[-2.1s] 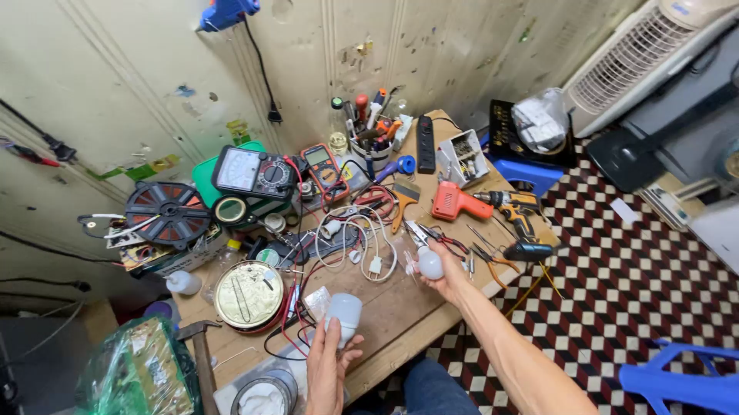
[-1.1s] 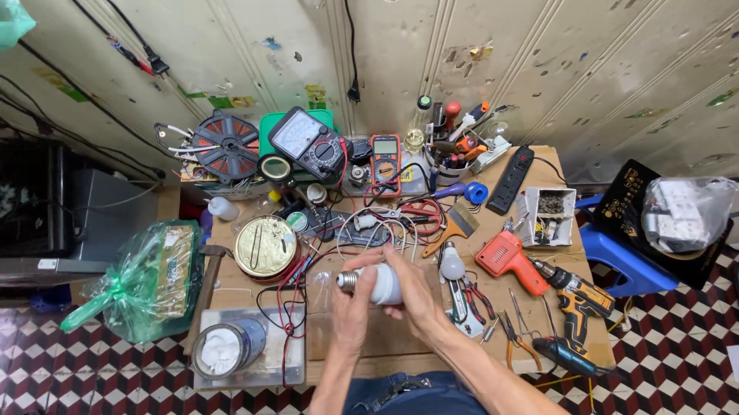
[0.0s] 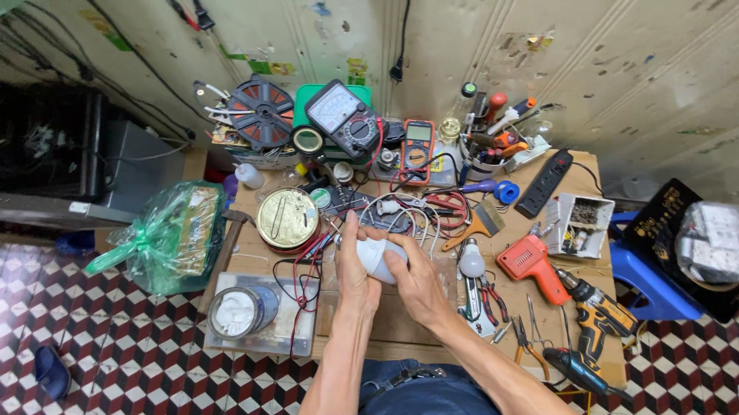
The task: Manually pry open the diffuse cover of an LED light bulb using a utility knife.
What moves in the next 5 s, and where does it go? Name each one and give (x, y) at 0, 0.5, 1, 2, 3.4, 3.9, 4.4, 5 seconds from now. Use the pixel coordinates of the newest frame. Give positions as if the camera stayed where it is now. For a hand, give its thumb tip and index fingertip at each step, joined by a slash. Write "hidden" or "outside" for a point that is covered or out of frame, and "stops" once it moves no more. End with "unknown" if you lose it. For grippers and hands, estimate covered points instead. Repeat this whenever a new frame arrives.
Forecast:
large white LED bulb: (376, 257) (383, 254) (386, 258) (382, 269) (385, 268) (393, 274) (401, 279) (401, 279)
left hand: (346, 220)/(358, 234) (386, 269)/(371, 237) (390, 288)/(377, 243) (385, 295)/(366, 246) (380, 287)/(370, 245) (370, 281)/(347, 252) (378, 294)/(371, 267) (367, 295)/(364, 273)
right hand: (390, 253)/(390, 237) (390, 282)/(407, 238) (407, 288)/(412, 246) (408, 300)/(416, 252) (403, 303)/(415, 259) (402, 303)/(411, 259) (406, 306)/(414, 253) (414, 288)/(425, 249)

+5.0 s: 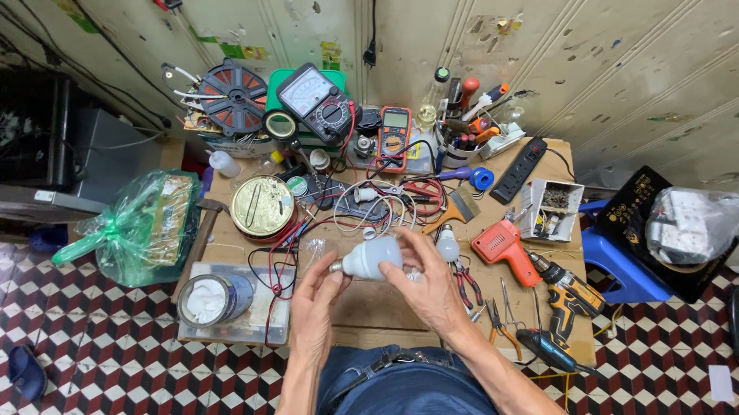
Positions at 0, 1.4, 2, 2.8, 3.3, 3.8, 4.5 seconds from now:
large white LED bulb: (371, 259) (322, 292) (322, 279) (309, 255) (331, 255) (315, 241) (310, 225)
white lamp socket with cord and plug: (365, 194) (357, 187) (360, 184) (358, 183) (356, 235) (367, 253) (357, 246)
left hand: (337, 275)/(336, 255) (322, 274)/(319, 271) (323, 258)/(330, 266) (311, 251)/(311, 235) (333, 269)/(340, 232) (309, 262)/(337, 232) (300, 227)/(291, 188)
right hand: (382, 268)/(395, 229) (383, 231)/(387, 234) (408, 253)/(416, 258) (365, 196)/(366, 181) (371, 254)/(355, 228) (373, 239)/(368, 260) (367, 241)/(353, 245)

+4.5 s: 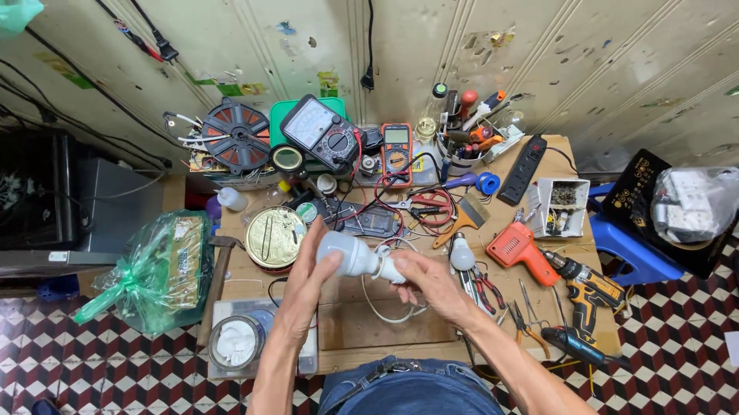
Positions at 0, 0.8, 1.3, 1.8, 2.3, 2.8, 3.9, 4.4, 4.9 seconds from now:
large white LED bulb: (346, 255) (343, 260) (361, 260) (352, 233) (331, 245) (367, 264) (354, 303) (350, 293) (360, 284)
white lamp socket with cord and plug: (391, 269) (390, 266) (399, 265) (387, 255) (366, 270) (394, 288) (385, 289) (390, 285) (399, 284)
left hand: (340, 259)/(321, 219) (327, 248)/(329, 236) (350, 251)/(351, 249) (349, 236)/(344, 226) (352, 249)/(363, 249) (387, 259)/(390, 264) (383, 288)/(370, 289) (370, 280)/(357, 284) (378, 273)/(365, 281)
right hand: (400, 262)/(383, 266) (397, 260)/(386, 262) (405, 263)/(393, 261) (394, 256)/(389, 254) (370, 271)/(366, 266) (442, 291)/(448, 282) (535, 180)/(529, 174) (535, 185)/(530, 178) (531, 190)/(530, 183)

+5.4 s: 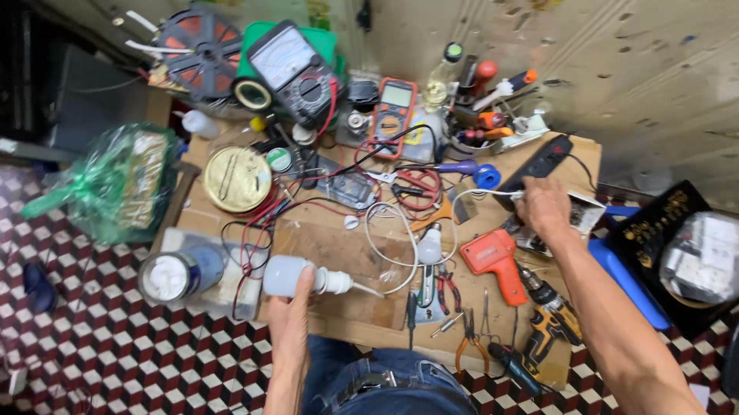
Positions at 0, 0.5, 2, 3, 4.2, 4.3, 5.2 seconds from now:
large white LED bulb: (290, 277) (296, 279) (286, 251) (297, 262) (307, 299) (307, 302) (324, 266)
white lamp socket with cord and plug: (335, 281) (342, 287) (372, 255) (400, 239) (553, 178) (560, 189) (560, 189)
left hand: (303, 273)/(308, 273) (300, 282)/(324, 273) (262, 260)/(269, 195) (283, 242)/(308, 264) (286, 292)/(315, 302) (288, 295)/(317, 305) (332, 279)/(311, 256)
right hand: (520, 202)/(523, 183) (336, 303)/(321, 317) (331, 279)/(338, 251) (387, 264)/(379, 248) (538, 191)/(565, 170) (489, 221)/(486, 220) (497, 225)/(501, 216)

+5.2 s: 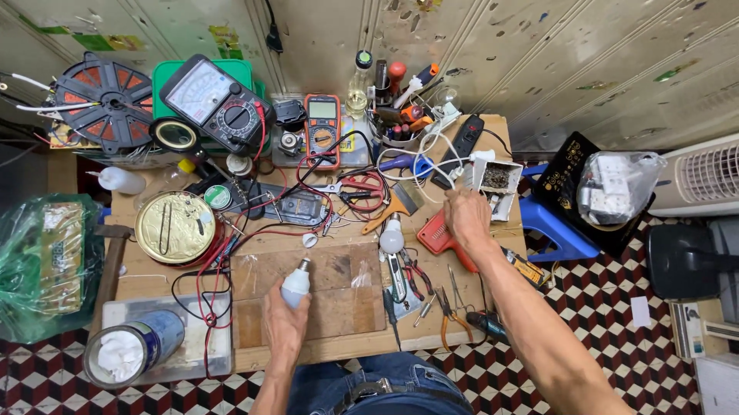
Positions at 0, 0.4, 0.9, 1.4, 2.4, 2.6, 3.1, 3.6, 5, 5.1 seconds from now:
large white LED bulb: (296, 285) (326, 286) (289, 335) (264, 319) (243, 300) (230, 300) (191, 300) (177, 298) (160, 301) (165, 325)
green and silver utility knife: (396, 277) (396, 277) (396, 277) (396, 277) (320, 339) (313, 352) (281, 334) (265, 336) (221, 336) (249, 298)
left hand: (307, 295)/(280, 279) (336, 302)/(312, 274) (296, 344)/(290, 319) (261, 305)/(271, 306) (220, 274)/(247, 266) (203, 273)/(234, 264) (155, 276)/(192, 259) (136, 273)/(180, 254) (127, 271)/(178, 264) (130, 291)/(180, 274)
right hand: (446, 200)/(446, 191) (364, 263)/(368, 253) (305, 325)/(310, 299) (393, 281)/(402, 275) (293, 358)/(312, 323) (303, 340)/(284, 319) (269, 322)/(249, 313) (239, 334)/(233, 324) (165, 349)/(201, 288) (198, 318)/(219, 289)

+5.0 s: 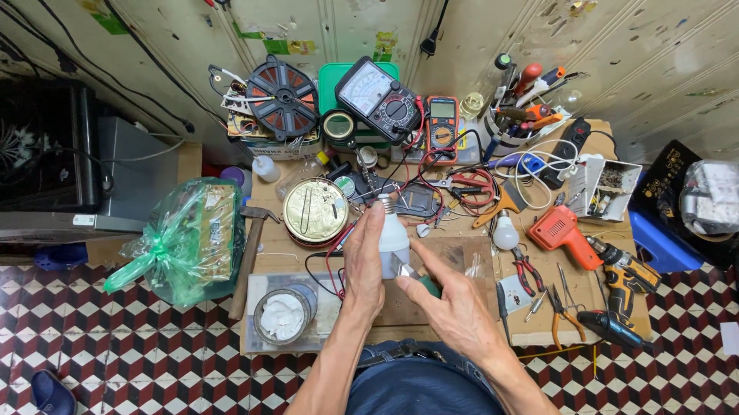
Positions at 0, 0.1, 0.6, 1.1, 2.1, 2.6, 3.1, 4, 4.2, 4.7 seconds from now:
large white LED bulb: (391, 241) (405, 259) (390, 245) (391, 242) (380, 244) (379, 250) stops
green and silver utility knife: (423, 282) (442, 252) (423, 281) (429, 278) (419, 283) (421, 291) (422, 292) (423, 289) (423, 290) (427, 300)
left hand: (375, 210)/(399, 212) (386, 225)/(408, 219) (371, 215)/(387, 221) (388, 250)/(382, 216) (383, 271)/(379, 221) (397, 286)/(384, 228) (398, 284)/(381, 227) (404, 276)/(386, 227) (402, 274)/(386, 229) (402, 284)/(386, 229)
right hand: (404, 281)/(414, 236) (425, 258)/(424, 239) (400, 279)/(408, 240) (409, 276)/(412, 238) (400, 295)/(402, 242) (400, 301)/(399, 253) (399, 296)/(400, 250) (406, 292)/(409, 249) (398, 290)/(413, 250) (407, 309)/(403, 256)

